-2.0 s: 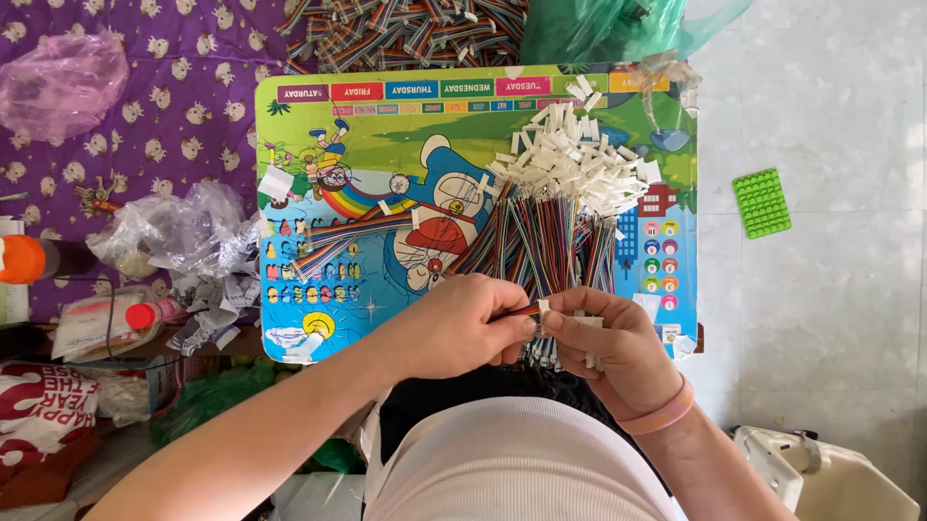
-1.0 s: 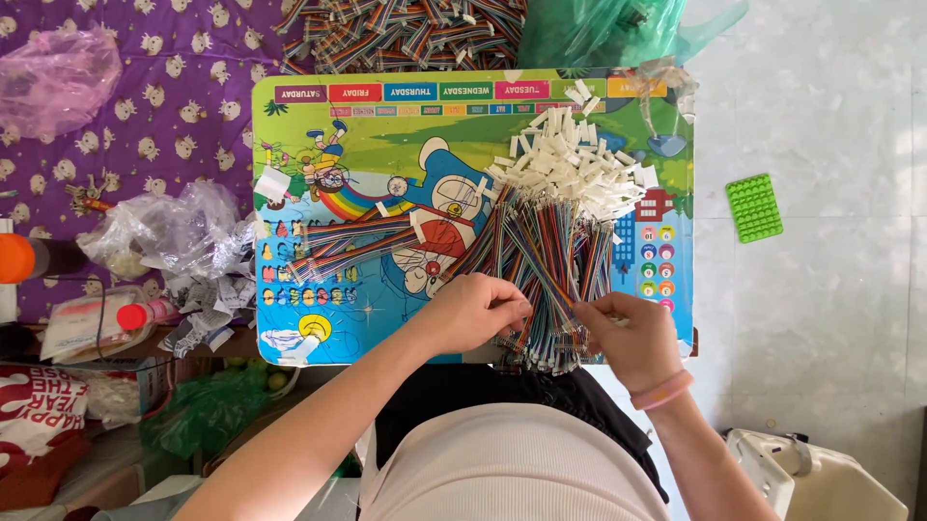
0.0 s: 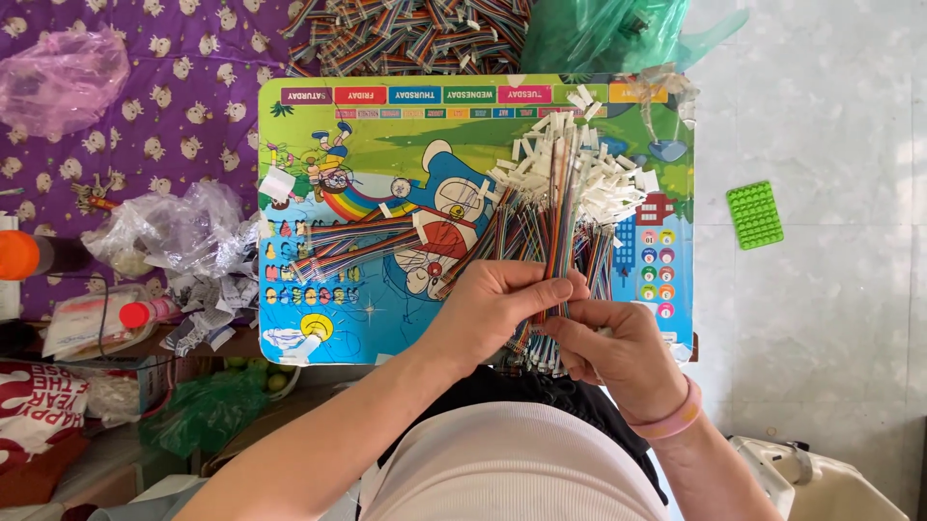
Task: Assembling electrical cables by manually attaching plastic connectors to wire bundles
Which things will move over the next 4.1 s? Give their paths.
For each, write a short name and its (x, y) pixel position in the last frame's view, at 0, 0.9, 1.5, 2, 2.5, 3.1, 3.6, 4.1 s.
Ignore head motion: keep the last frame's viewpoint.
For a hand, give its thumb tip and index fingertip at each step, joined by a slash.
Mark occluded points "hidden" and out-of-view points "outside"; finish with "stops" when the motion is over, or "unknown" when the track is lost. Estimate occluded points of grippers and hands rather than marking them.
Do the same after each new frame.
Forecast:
rainbow ribbon cable: (559, 232) (511, 326) (507, 330) (502, 336) (498, 341) (498, 342) (472, 329) (456, 335)
handful of white plastic connectors: (603, 355) (611, 333) (616, 322) (608, 327) (603, 330) (595, 333) (601, 323) (596, 333)
left hand: (575, 287)/(586, 294) (572, 289)/(575, 293) (566, 295)/(570, 296) (562, 298)/(568, 303) (555, 304)/(561, 306) (558, 296)/(566, 299) (530, 291)/(540, 299) (514, 313)/(522, 315)
right hand: (545, 322)/(553, 351) (598, 259)/(578, 259) (587, 261)/(571, 266) (580, 264)/(566, 277) (573, 260)/(551, 278) (573, 258)/(556, 262) (590, 288)/(539, 255) (571, 288)/(552, 299)

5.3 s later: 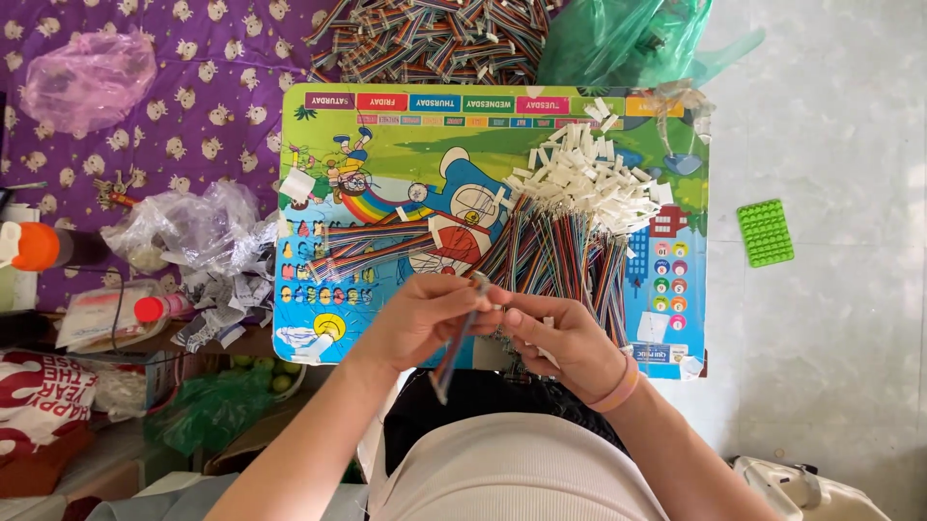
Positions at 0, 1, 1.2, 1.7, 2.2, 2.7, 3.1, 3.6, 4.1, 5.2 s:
rainbow ribbon cable: (461, 333) (496, 335) (502, 331) (470, 331) (458, 333) (455, 328) (459, 324) (456, 328) (454, 337) (454, 350)
handful of white plastic connectors: (549, 340) (583, 341) (587, 338) (599, 340) (603, 350) (620, 348) (623, 350) (626, 342) (625, 342) (614, 329)
white plastic connector: hidden hidden hidden (546, 299) (555, 322) (555, 321) (559, 321) (559, 325) stops
left hand: (479, 295)/(488, 294) (531, 302)/(537, 294) (539, 301)/(548, 295) (546, 322)/(549, 328) (537, 334)/(531, 342) (534, 332)/(535, 340) (536, 325)/(541, 338) (534, 329)/(538, 345) (541, 336)/(541, 350) (541, 346)/(543, 354)
right hand: (509, 318)/(493, 303) (556, 294)/(531, 299) (554, 302)/(534, 296) (558, 307)/(541, 295) (569, 324)/(548, 312) (568, 329)/(547, 313) (568, 329)/(549, 313) (568, 332)/(553, 316) (575, 334)/(557, 318) (563, 338)/(556, 325)

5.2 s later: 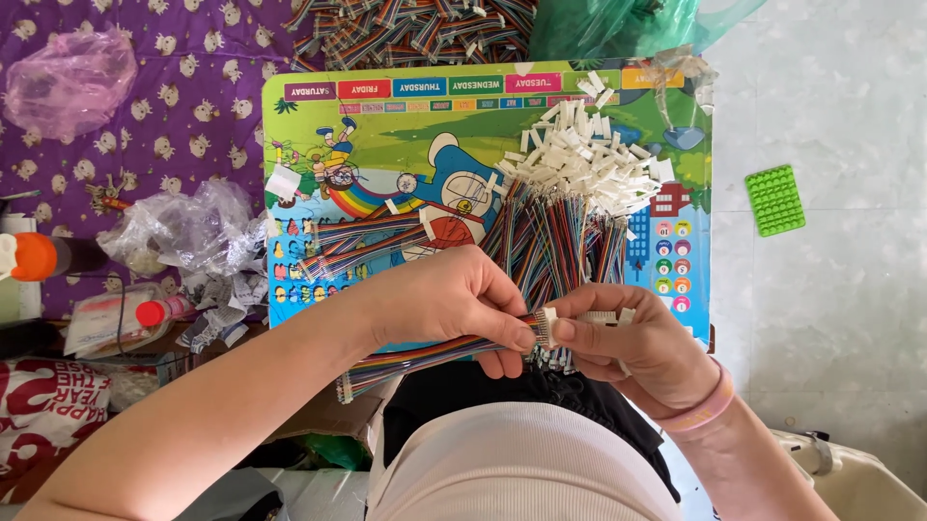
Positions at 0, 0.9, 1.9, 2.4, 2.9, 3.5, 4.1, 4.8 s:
rainbow ribbon cable: (442, 352) (442, 349) (508, 322) (510, 308) (503, 304) (425, 288) (367, 245) (367, 245)
white plastic connector: (549, 326) (534, 326) (536, 318) (545, 305) (535, 303) (550, 293) (499, 265) (436, 232)
left hand: (529, 346)/(533, 354) (524, 340)/(509, 365) (521, 336)/(491, 366) (528, 326)/(514, 357) (525, 316)/(501, 346) (529, 302)/(523, 306) (474, 267)/(478, 254) (574, 308)/(565, 298)
right hand: (556, 332)/(548, 319) (541, 333)/(538, 321) (539, 325)/(537, 313) (547, 313)/(543, 300) (536, 312)/(532, 299) (557, 297)/(544, 288) (574, 327)/(584, 324) (574, 316)/(578, 348)

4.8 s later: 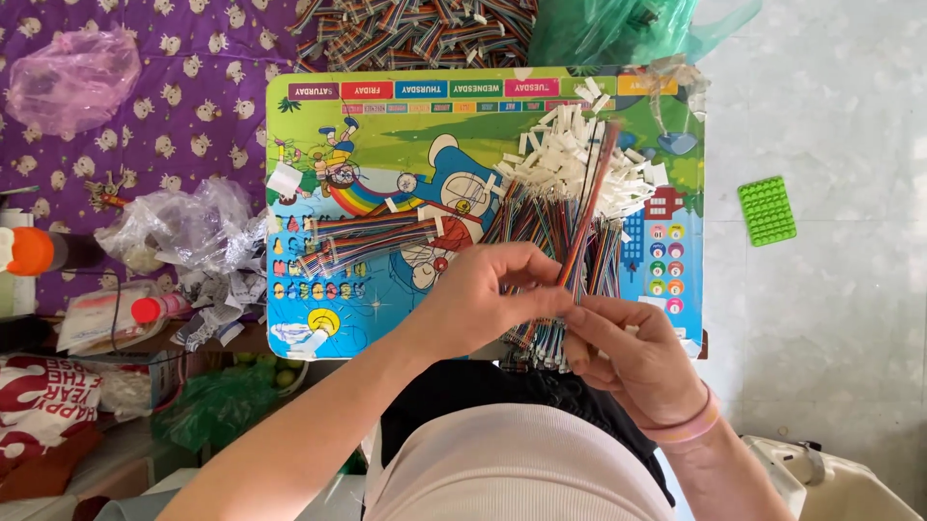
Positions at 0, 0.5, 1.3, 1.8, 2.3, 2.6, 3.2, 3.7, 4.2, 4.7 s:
rainbow ribbon cable: (585, 217) (552, 228) (510, 344) (508, 351) (503, 340) (497, 344) (497, 342) (475, 347) (476, 350) (459, 350)
handful of white plastic connectors: hidden (615, 336) (631, 312) (627, 318) (620, 319) (610, 324) (609, 326) (589, 314) (595, 339) (600, 331)
left hand: (570, 302)/(562, 293) (569, 292)/(582, 288) (570, 297)/(540, 321) (571, 311)/(572, 323) (561, 297)/(556, 314) (559, 299)/(566, 301) (561, 291)/(571, 299) (540, 323)/(543, 339) (544, 334)/(549, 340) (538, 342)/(535, 352)
right hand: (570, 313)/(574, 344) (552, 326)/(576, 366) (582, 258)/(557, 268) (581, 264)/(575, 284) (581, 252)/(613, 317) (572, 261)/(574, 315) (571, 257)/(562, 295) (564, 271)/(556, 285) (560, 300)/(537, 280) (550, 330)/(534, 315)

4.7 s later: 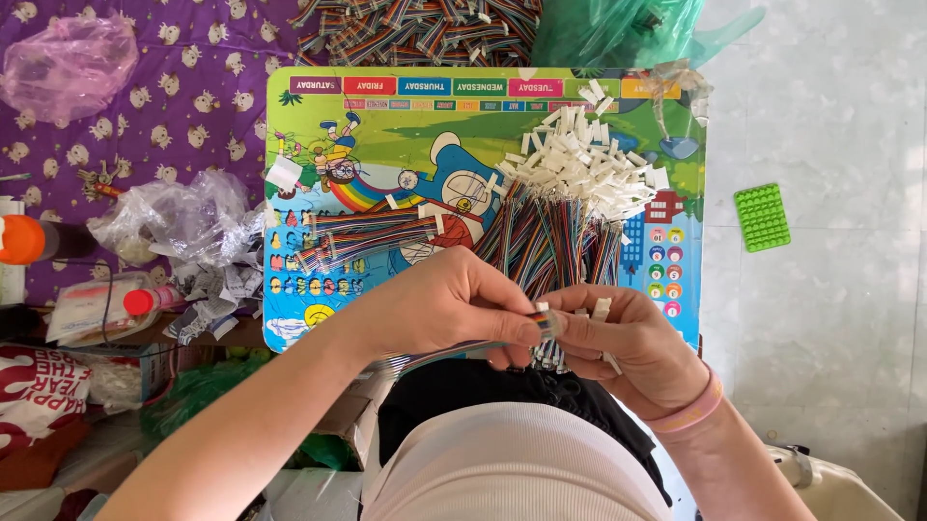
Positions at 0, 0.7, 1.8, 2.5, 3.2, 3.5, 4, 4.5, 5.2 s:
rainbow ribbon cable: (461, 346) (441, 337) (445, 339) (457, 345) (515, 303) (515, 301) (516, 299) (360, 241) (399, 249)
rainbow ribbon cable: hidden hidden hidden hidden hidden hidden hidden (570, 264) (576, 241)
handful of white plastic connectors: (603, 330) (615, 335) (604, 324) (588, 327) (590, 318) (588, 316) (583, 320) hidden hidden
white plastic connector: (543, 308) (551, 322) (549, 323) (539, 328) (546, 301) (542, 300) (538, 302) (502, 269) (452, 224)
left hand: (542, 340)/(539, 350) (526, 343)/(524, 349) (525, 339)/(524, 350) (522, 341)/(505, 369) (526, 309)/(498, 330) (524, 309)/(505, 331) (525, 309)/(507, 321) (456, 236)/(463, 215) (576, 292)/(586, 300)
right hand: (552, 328)/(537, 313) (559, 333)/(542, 311) (553, 332)/(544, 320) (542, 337)/(537, 330) (542, 311)/(539, 301) (539, 312)/(537, 307) (537, 309)/(531, 305) (602, 307)/(597, 317) (574, 314)/(566, 316)

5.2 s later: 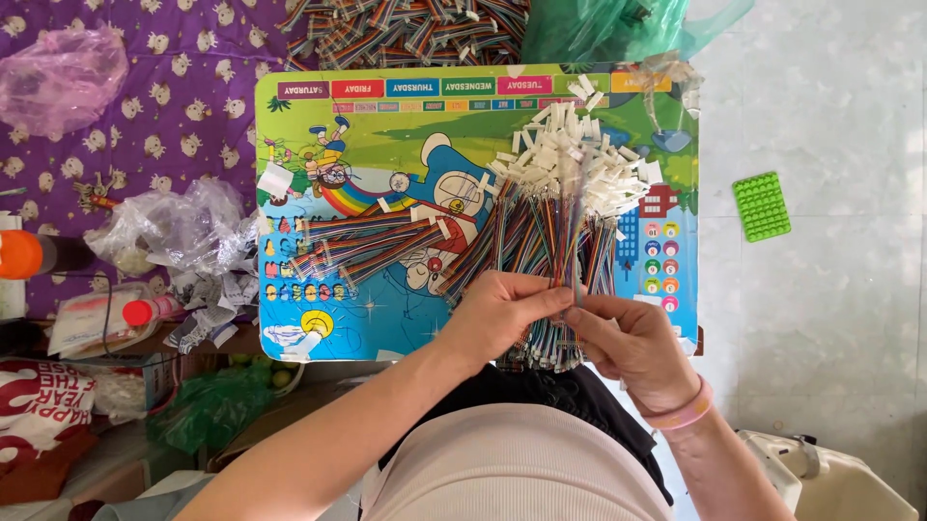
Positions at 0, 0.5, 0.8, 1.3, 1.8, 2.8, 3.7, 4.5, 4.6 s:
rainbow ribbon cable: (569, 239) (556, 232) (524, 246) (524, 270) (533, 326) (524, 335) (494, 325) (464, 345) (464, 344)
handful of white plastic connectors: hidden hidden hidden (589, 359) (663, 269) (641, 322) (598, 328) (581, 318) (583, 331)
left hand: (569, 291)/(580, 299) (578, 279)/(592, 276) (512, 171)/(531, 164) (534, 207)/(546, 202) (583, 280)/(574, 297) (576, 286)/(559, 304) (552, 266)/(566, 270) (536, 326)/(542, 329) (533, 327)/(540, 331)
right hand: (569, 313)/(562, 315) (557, 320)/(576, 352) (548, 336)/(583, 365) (533, 353)/(551, 389) (595, 241)/(580, 239) (594, 235)/(635, 299) (574, 230)/(543, 243) (561, 288)/(528, 271) (558, 302)/(527, 278)

